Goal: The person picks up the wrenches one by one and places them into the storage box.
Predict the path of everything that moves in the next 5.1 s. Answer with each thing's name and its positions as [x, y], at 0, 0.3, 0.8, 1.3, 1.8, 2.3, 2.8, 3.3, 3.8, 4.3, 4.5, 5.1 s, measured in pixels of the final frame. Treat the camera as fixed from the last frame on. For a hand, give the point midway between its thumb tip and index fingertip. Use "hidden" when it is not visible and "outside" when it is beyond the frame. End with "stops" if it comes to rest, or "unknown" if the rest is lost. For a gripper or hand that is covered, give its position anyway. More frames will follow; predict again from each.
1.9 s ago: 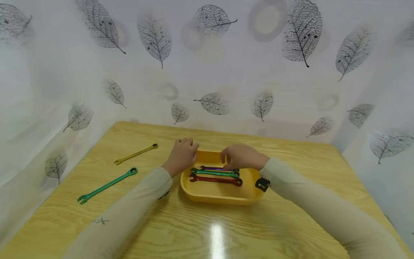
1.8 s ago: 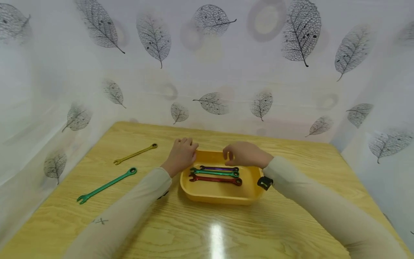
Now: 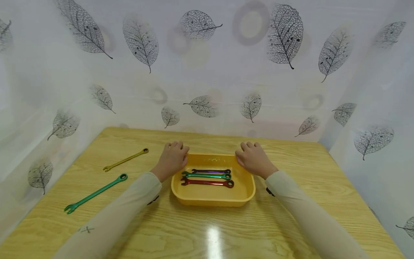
left hand: [186, 155] [186, 155] [186, 153] [185, 151] [166, 158] [152, 165] [152, 174] [148, 183] [144, 190] stops

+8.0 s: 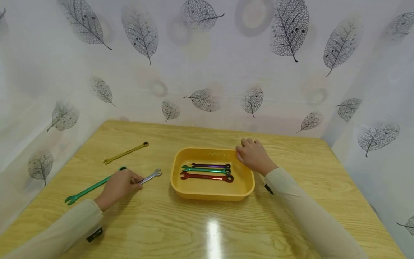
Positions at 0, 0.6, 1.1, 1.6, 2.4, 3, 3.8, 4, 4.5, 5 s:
silver open-end wrench: [141, 181] [141, 181] [142, 181] [144, 182] [145, 181] [144, 182] [143, 175] [143, 174] [143, 168] [148, 159]
left hand: [142, 185] [143, 185] [143, 185] [143, 185] [143, 185] [142, 186] [139, 180] [139, 178] [139, 171] [143, 163]

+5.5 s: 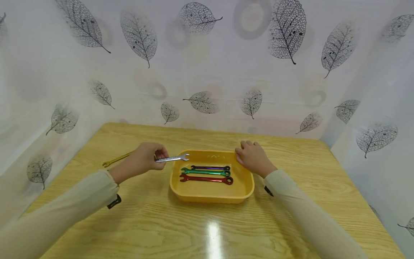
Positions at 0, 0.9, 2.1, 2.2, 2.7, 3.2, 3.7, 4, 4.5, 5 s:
silver open-end wrench: [168, 159] [208, 168] [223, 175] [223, 176] [223, 179] [222, 180] [221, 183] [221, 185] stops
left hand: [163, 163] [204, 170] [220, 177] [221, 178] [222, 179] [221, 181] [219, 184] stops

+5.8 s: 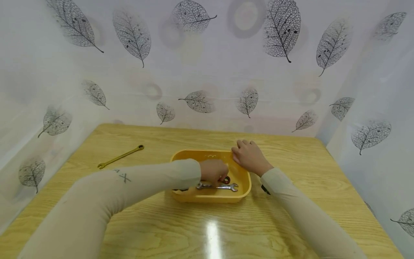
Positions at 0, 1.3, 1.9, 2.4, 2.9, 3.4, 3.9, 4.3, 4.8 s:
left hand: [219, 184] [210, 164] [186, 149] [151, 130] [122, 138] [103, 157] [99, 169] [102, 174] [103, 181]

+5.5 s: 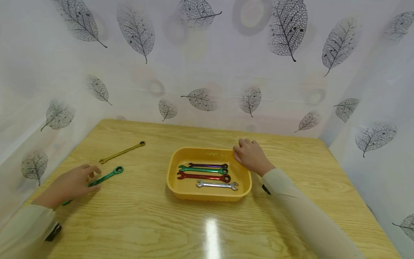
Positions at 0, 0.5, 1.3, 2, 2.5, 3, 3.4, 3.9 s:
left hand: [100, 184] [96, 186] [91, 187] [90, 188] [92, 188] [93, 187] [93, 187] [96, 185]

